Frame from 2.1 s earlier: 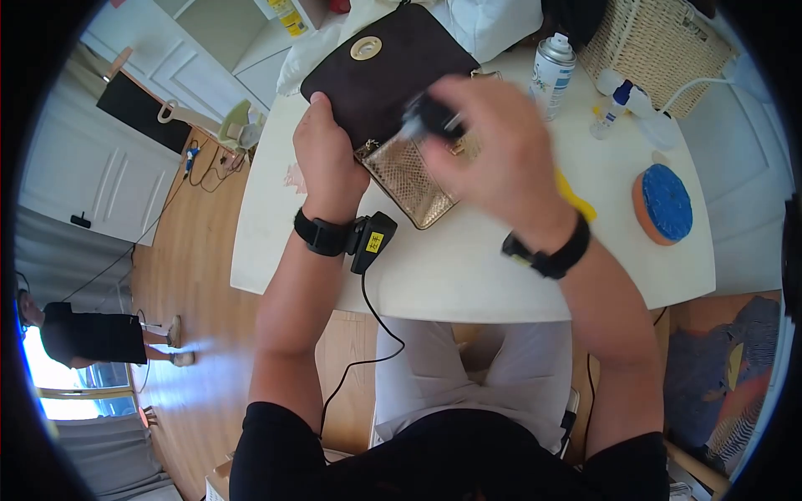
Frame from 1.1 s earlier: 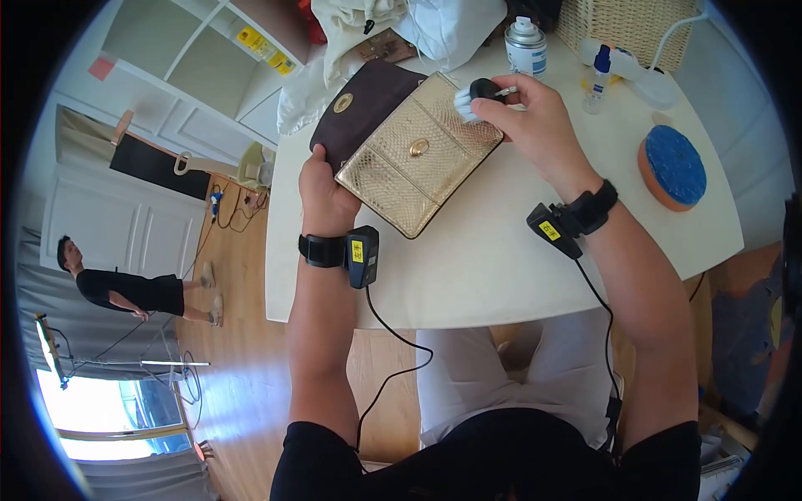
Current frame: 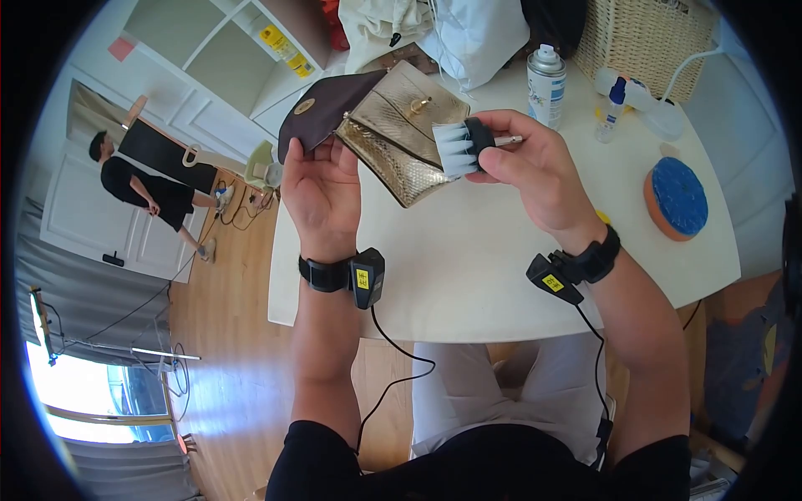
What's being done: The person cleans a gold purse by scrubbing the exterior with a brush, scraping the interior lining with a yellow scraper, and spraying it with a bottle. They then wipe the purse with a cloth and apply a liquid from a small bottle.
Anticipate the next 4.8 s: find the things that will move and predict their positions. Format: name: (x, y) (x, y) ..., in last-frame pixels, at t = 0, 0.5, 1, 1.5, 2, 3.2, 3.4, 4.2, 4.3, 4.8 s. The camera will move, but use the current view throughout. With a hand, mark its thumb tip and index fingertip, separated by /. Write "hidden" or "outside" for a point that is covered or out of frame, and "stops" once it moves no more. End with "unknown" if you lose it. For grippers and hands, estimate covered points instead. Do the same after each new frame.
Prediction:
gold purse with dark-lined flap: (382, 128) (411, 152) (411, 154) (428, 163) (448, 170) (416, 138) (413, 132) (404, 126) (416, 135) (424, 146)
round black brush with white bristles: (465, 144) (478, 140) (476, 152) (463, 137) (517, 96) (518, 114) (482, 143) (451, 205) (510, 137) (523, 112)
left hand: (291, 145)/(307, 121) (289, 143)/(317, 133) (318, 132)/(341, 115) (342, 138)/(363, 115) (347, 143)/(372, 119) (323, 133)/(347, 116) (321, 133)/(343, 117) (319, 133)/(338, 112) (324, 132)/(344, 114) (323, 138)/(342, 107)
right hand: (488, 151)/(466, 121) (492, 119)/(476, 140) (476, 183)/(475, 119) (472, 175)/(481, 108) (509, 138)/(534, 73) (517, 139)/(527, 94) (496, 170)/(499, 134) (474, 217)/(473, 190) (502, 155)/(514, 132) (535, 110)/(518, 87)

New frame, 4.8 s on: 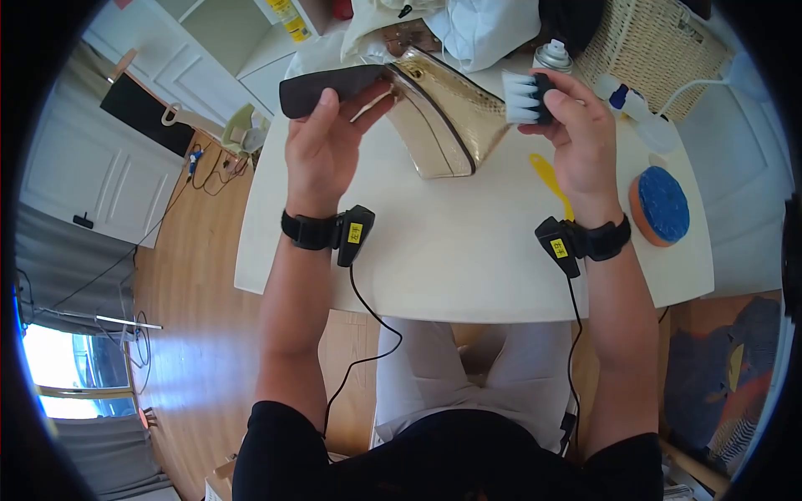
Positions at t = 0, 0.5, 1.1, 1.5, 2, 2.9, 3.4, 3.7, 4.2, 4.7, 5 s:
gold purse with dark-lined flap: (429, 113) (374, 101) (436, 130) (428, 124) (410, 122) (404, 128) (400, 130) (401, 139) (407, 132) (420, 133) (422, 132)
round black brush with white bristles: (529, 98) (501, 117) (523, 60) (594, 98) (600, 123) (608, 162) stops
yellow plastic scraper: (551, 183) (551, 183) (551, 183) (551, 183) (551, 183) (496, 148) (438, 149) (441, 165) (473, 146) (548, 98) (535, 87)
left hand: (324, 91)/(348, 64) (279, 108)/(303, 67) (339, 113)/(387, 82) (320, 106)/(358, 75) (305, 115)/(337, 75) (314, 89)/(357, 74) stops
right hand: (546, 95)/(530, 72) (504, 125)/(508, 97) (500, 97)/(532, 54) (589, 96)/(604, 87) (595, 150)/(607, 133) (481, 140)/(484, 128) (429, 183)/(424, 146) (433, 193)/(424, 161) (456, 169)/(462, 136) (555, 105)/(552, 88) (560, 88)/(551, 77)

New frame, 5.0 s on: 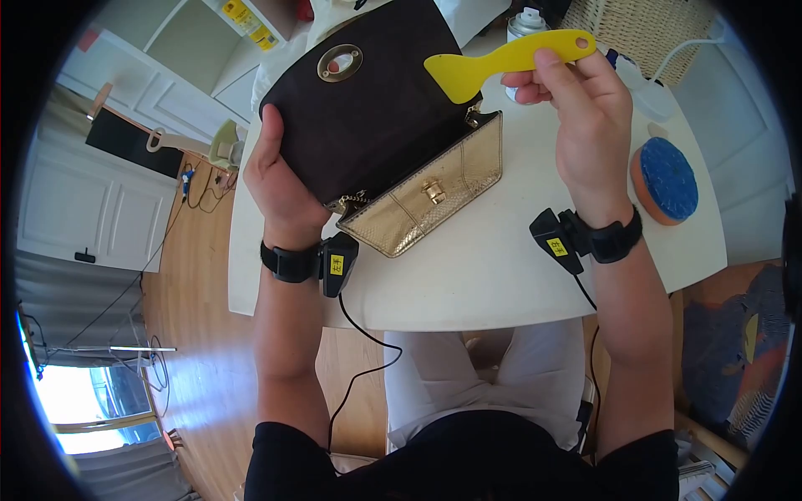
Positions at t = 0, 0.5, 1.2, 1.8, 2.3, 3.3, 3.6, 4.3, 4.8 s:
gold purse with dark-lined flap: (386, 132) (387, 132) (382, 152) (382, 155) (378, 151) (375, 162) (374, 166) (375, 142) (368, 149)
yellow plastic scraper: (506, 61) (454, 75) (418, 103) (428, 110) (456, 99) (365, 153) (367, 149) (399, 96) (387, 96)
left hand: (260, 112)/(309, 78) (265, 109)/(309, 79) (263, 113)/(310, 79) (265, 109)/(313, 79) (279, 106)/(313, 81) unknown
right hand: (537, 58)/(525, 46) (489, 77)/(476, 65) (453, 106)/(455, 86) (462, 117)/(461, 97) (500, 80)/(490, 62) (418, 137)/(404, 106) (423, 136)/(403, 113) (454, 97)/(444, 85) (451, 98)/(437, 91)

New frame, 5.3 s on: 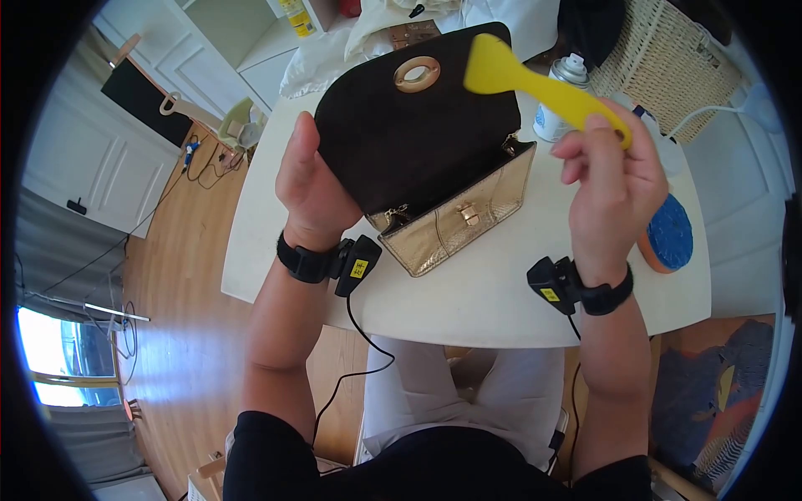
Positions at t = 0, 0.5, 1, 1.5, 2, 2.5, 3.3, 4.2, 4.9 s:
yellow plastic scraper: (544, 89) (569, 79) (541, 91) (549, 103) (534, 119) (491, 139) (418, 172) (451, 140) (433, 162)
left hand: (283, 122)/(368, 80) (270, 106)/(356, 72) (273, 103)/(349, 71) (281, 97)/(353, 73) (281, 102)/(353, 74) (282, 98)/(357, 72) (276, 103)/(361, 70) (279, 104)/(358, 73) (274, 105)/(355, 76)
right hand: (589, 120)/(579, 99) (614, 106)/(598, 87) (576, 123)/(569, 103) (594, 109)/(578, 106) (571, 101)/(554, 104) (526, 131)/(517, 123) (460, 170)/(454, 175) (495, 144)/(489, 151) (472, 166)/(471, 170)

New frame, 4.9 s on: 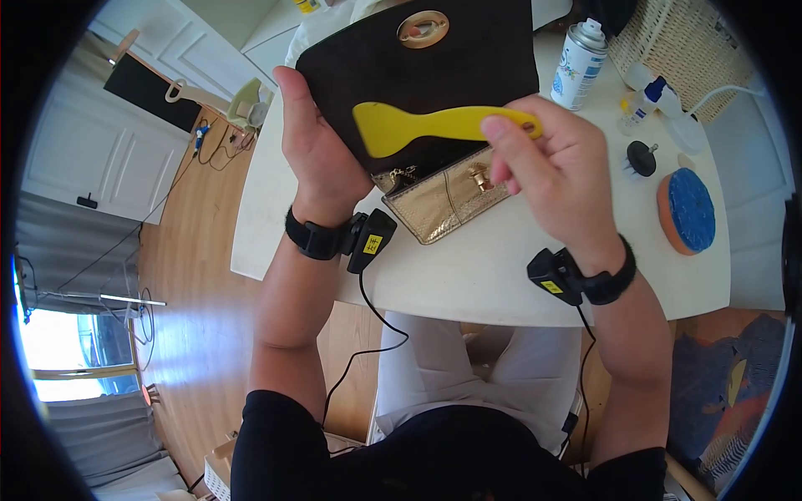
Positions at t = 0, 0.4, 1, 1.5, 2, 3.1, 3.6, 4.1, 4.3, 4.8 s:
gold purse with dark-lined flap: (426, 121) (426, 119) (425, 119) (426, 120) (424, 120) (439, 104) stops
yellow plastic scraper: (444, 124) (450, 124) (447, 127) (443, 130) (455, 126) (601, 68) (544, 82) (566, 72) (565, 70) (572, 71)
left hand: (270, 73)/(355, 37) (274, 72)/(362, 34) (269, 73)/(355, 32) (273, 70)/(358, 31) (271, 72)/(359, 35) (285, 66)/(363, 39) stops
right hand: (487, 127)/(486, 133) (494, 125)/(483, 110) (491, 133)/(479, 114) (492, 130)/(480, 116) (497, 128)/(487, 110) (635, 68)/(627, 55) (582, 72)/(566, 75) (607, 65)/(592, 69) (600, 63)/(583, 66) (613, 65)/(602, 65)

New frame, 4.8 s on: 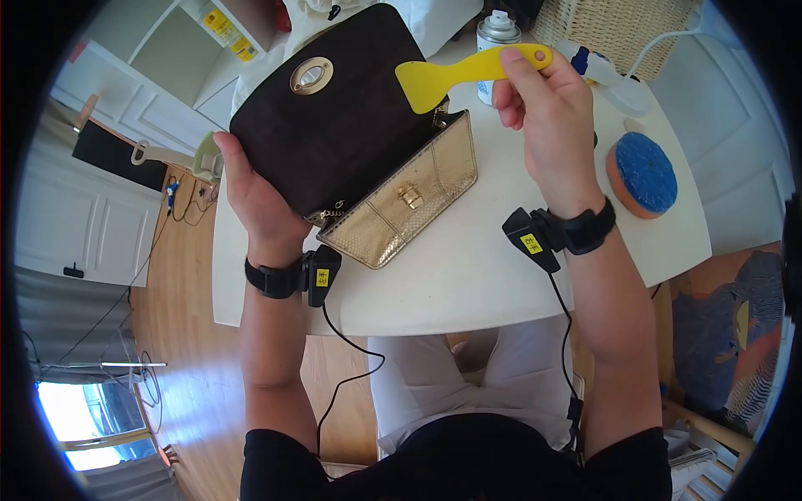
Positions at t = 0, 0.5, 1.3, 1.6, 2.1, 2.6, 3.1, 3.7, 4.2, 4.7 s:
yellow plastic scraper: (471, 71) (455, 76) (465, 41) (446, 49) (445, 49) (429, 63) (444, 51) (453, 36) (437, 35) (389, 69)
left hand: (216, 134)/(279, 93) (230, 127)/(278, 91) (257, 122)/(295, 96) (255, 122)/(293, 96) (257, 125)/(293, 98) (259, 125)/(296, 98) (255, 125)/(294, 95) (256, 126)/(293, 94) (254, 130)/(291, 96) (254, 129)/(286, 98)
right hand: (510, 52)/(501, 56) (476, 95)/(481, 67) (506, 64)/(490, 34) (482, 77)/(464, 38) (481, 76)/(460, 44) (477, 77)/(457, 48) (492, 71)/(473, 35) (492, 66)/(475, 33) (481, 68)/(462, 36) (437, 99)/(417, 56)

